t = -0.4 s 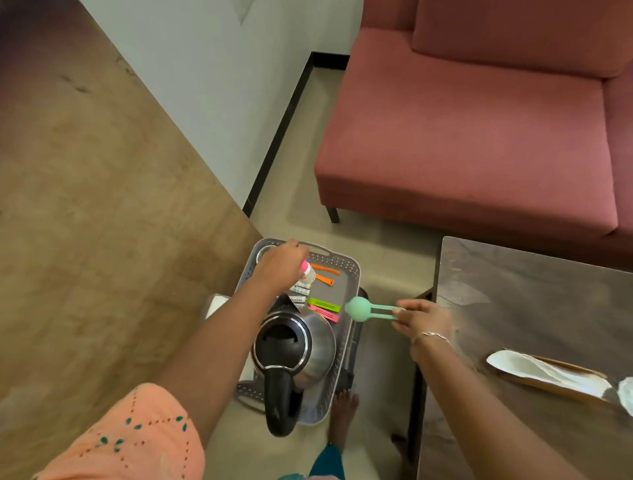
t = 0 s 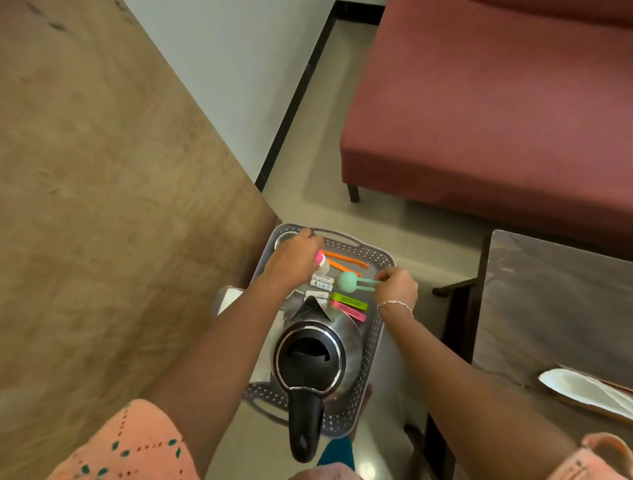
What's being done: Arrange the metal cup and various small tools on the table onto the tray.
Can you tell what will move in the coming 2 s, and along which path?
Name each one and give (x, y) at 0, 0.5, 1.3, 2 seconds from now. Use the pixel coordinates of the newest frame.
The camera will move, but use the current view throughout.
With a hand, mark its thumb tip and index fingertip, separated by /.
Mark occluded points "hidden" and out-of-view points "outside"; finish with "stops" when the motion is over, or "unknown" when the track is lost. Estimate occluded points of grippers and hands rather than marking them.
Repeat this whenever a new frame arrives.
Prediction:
small white bottle with pink cap: (321, 262) (325, 263) (370, 254) hidden
left hand: (313, 258)/(317, 243) (317, 257)/(320, 246) (373, 257)/(365, 217) (352, 273)/(354, 230)
right hand: (388, 284)/(376, 276) (372, 286)/(373, 281) (370, 265)/(364, 240) (370, 270)/(369, 263)

